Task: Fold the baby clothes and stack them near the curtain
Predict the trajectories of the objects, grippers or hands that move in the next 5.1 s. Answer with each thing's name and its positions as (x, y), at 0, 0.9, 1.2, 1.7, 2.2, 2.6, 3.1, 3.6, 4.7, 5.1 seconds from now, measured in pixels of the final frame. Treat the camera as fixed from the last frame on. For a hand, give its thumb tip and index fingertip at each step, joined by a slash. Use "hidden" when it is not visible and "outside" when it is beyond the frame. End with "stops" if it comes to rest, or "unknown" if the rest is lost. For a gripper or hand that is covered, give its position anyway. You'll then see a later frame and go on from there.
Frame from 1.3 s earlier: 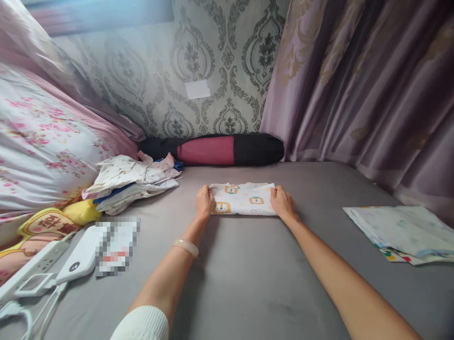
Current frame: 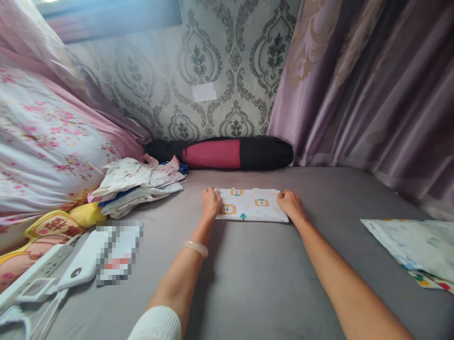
left hand: (218, 192)/(215, 190) (242, 201)/(242, 192) (242, 200)/(241, 192) (236, 199)/(229, 192) (228, 198)/(223, 192) (222, 198)/(218, 191) (229, 196)/(225, 190) (231, 199)/(228, 194) (243, 200)/(239, 191) (246, 203)/(242, 194)
right hand: (280, 194)/(282, 196) (245, 202)/(242, 193) (245, 203)/(243, 193) (254, 201)/(255, 192) (264, 200)/(268, 192) (271, 200)/(275, 192) (264, 198)/(268, 190) (262, 200)/(266, 192) (253, 200)/(255, 191) (251, 201)/(252, 193)

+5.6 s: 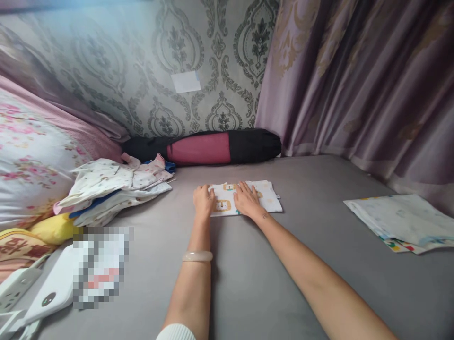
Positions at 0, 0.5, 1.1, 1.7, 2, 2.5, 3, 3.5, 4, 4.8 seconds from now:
left hand: (212, 190)/(211, 187) (205, 195)/(207, 192) (204, 196)/(206, 192) (201, 194)/(203, 192) (199, 193)/(201, 192) (194, 191)/(198, 192) unknown
right hand: (236, 193)/(237, 185) (231, 195)/(233, 186) (219, 195)/(222, 186) (212, 195)/(215, 186) (210, 197)/(214, 187) (204, 196)/(207, 187) (201, 198)/(204, 190) (226, 195)/(224, 186) (227, 196)/(226, 187) (238, 194)/(238, 186)

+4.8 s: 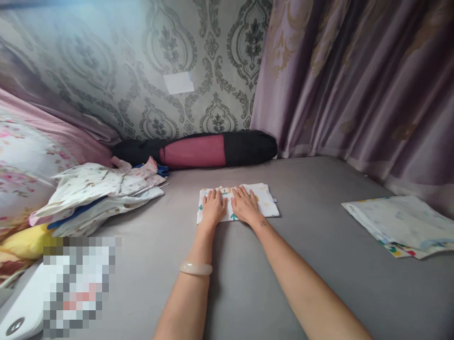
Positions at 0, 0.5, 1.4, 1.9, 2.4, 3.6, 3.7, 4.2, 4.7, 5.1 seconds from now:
white baby garment with orange lion print: (238, 203) (238, 203) (238, 203) (238, 203) (240, 203) (238, 222) stops
left hand: (225, 199)/(221, 192) (225, 199)/(221, 192) (222, 197)/(217, 190) (212, 194)/(216, 193) (208, 192)/(213, 187) (195, 231)/(206, 226) (193, 239)/(206, 233) (212, 230)/(214, 226) (235, 217)/(234, 207) (231, 214)/(231, 205)
right hand: (233, 198)/(233, 189) (244, 193)/(244, 185) (254, 191)/(256, 184) (257, 188)/(256, 186) (258, 184)/(257, 184) (281, 225)/(272, 220) (281, 232)/(272, 229) (265, 227)/(255, 221) (239, 220)/(236, 206) (238, 217)/(234, 205)

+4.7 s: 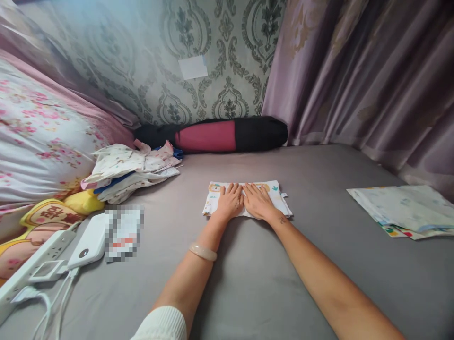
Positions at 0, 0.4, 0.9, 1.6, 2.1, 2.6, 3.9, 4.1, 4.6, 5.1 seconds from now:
left hand: (242, 196)/(242, 188) (239, 193)/(239, 186) (237, 193)/(236, 186) (233, 193)/(230, 187) (229, 192)/(224, 186) (223, 190)/(217, 185) (228, 193)/(225, 186) (220, 188)/(220, 180) (209, 185)/(209, 181) (202, 185)/(205, 185)
right hand: (246, 198)/(243, 187) (245, 195)/(242, 186) (241, 197)/(238, 186) (250, 196)/(249, 186) (256, 194)/(256, 186) (266, 191)/(269, 183) (254, 193)/(254, 184) (251, 195)/(251, 186) (240, 194)/(243, 185) (234, 195)/(238, 186)

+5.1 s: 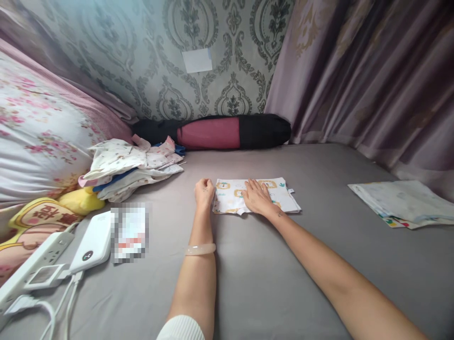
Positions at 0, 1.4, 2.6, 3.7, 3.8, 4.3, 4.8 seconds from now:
left hand: (210, 181)/(212, 181) (211, 179)/(214, 178) (235, 184)/(238, 187) (240, 189)/(241, 192) (239, 188)/(240, 191) (219, 183)/(218, 185) (219, 188)/(216, 193)
right hand: (243, 191)/(246, 183) (218, 193)/(219, 183) (254, 191)/(254, 182) (266, 191)/(266, 183) (267, 191)/(265, 183) (295, 186)/(293, 190) (288, 188)/(291, 194)

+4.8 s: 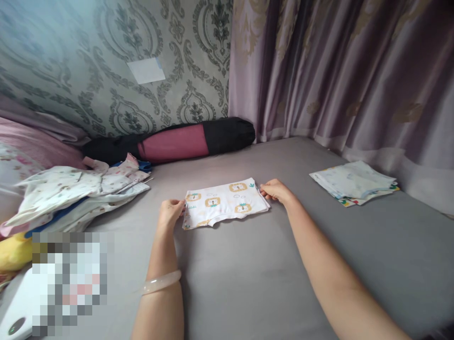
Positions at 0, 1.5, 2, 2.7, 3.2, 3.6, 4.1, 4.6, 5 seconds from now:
white baby garment with orange lion print: (225, 203) (238, 199) (300, 182) (363, 173) (361, 176) (350, 177) (344, 180) stops
left hand: (188, 201)/(185, 206) (217, 189)/(205, 193) (281, 176)/(272, 182) (337, 172)/(329, 178) (337, 175)/(328, 183) (327, 189)/(323, 191) (292, 203)/(290, 205) (291, 202)/(286, 205) (289, 203)/(286, 205)
right hand: (258, 187)/(260, 192) (268, 193)/(269, 191) (322, 173)/(324, 173) (385, 159)/(386, 160) (384, 163)/(388, 163) (381, 165)/(390, 159) (376, 170)/(383, 165) (373, 173)/(378, 172) (369, 167)/(371, 167)

